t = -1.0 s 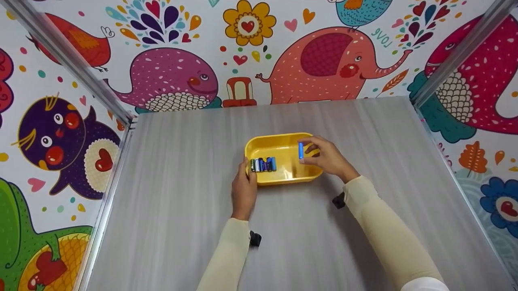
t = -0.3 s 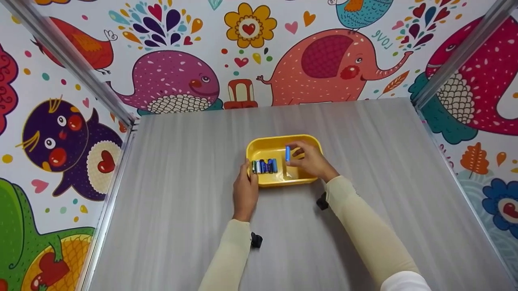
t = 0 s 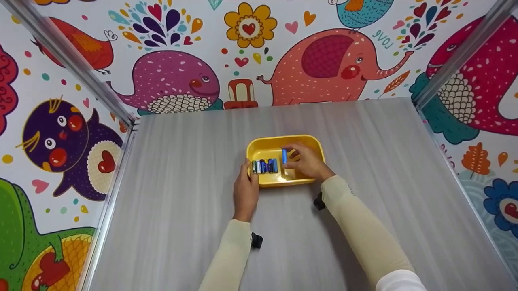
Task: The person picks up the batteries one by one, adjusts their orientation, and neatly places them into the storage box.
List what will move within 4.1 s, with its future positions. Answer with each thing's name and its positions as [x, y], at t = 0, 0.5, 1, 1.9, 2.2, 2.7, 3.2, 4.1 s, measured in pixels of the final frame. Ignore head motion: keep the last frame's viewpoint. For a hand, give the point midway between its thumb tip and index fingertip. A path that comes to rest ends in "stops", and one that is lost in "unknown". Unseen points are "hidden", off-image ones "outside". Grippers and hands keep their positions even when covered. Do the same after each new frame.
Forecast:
right hand: [282, 160] [278, 163] [277, 167] [276, 170] [275, 170] [275, 166] [287, 145] [345, 171]

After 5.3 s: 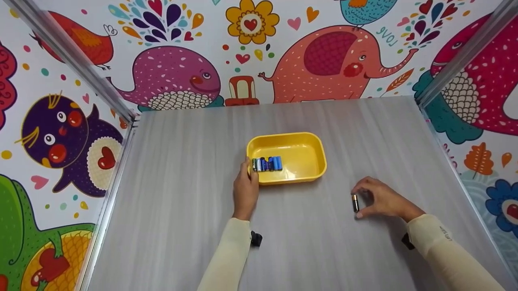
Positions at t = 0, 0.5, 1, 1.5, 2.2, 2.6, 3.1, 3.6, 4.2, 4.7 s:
black and copper battery: [355, 203] [356, 203] [355, 201] [354, 198] [343, 182] [328, 168] [312, 158] [300, 154] [289, 155] [285, 157]
right hand: [354, 210] [354, 211] [354, 210] [352, 206] [340, 188] [326, 173] [309, 163] [296, 160] [287, 160] [283, 162]

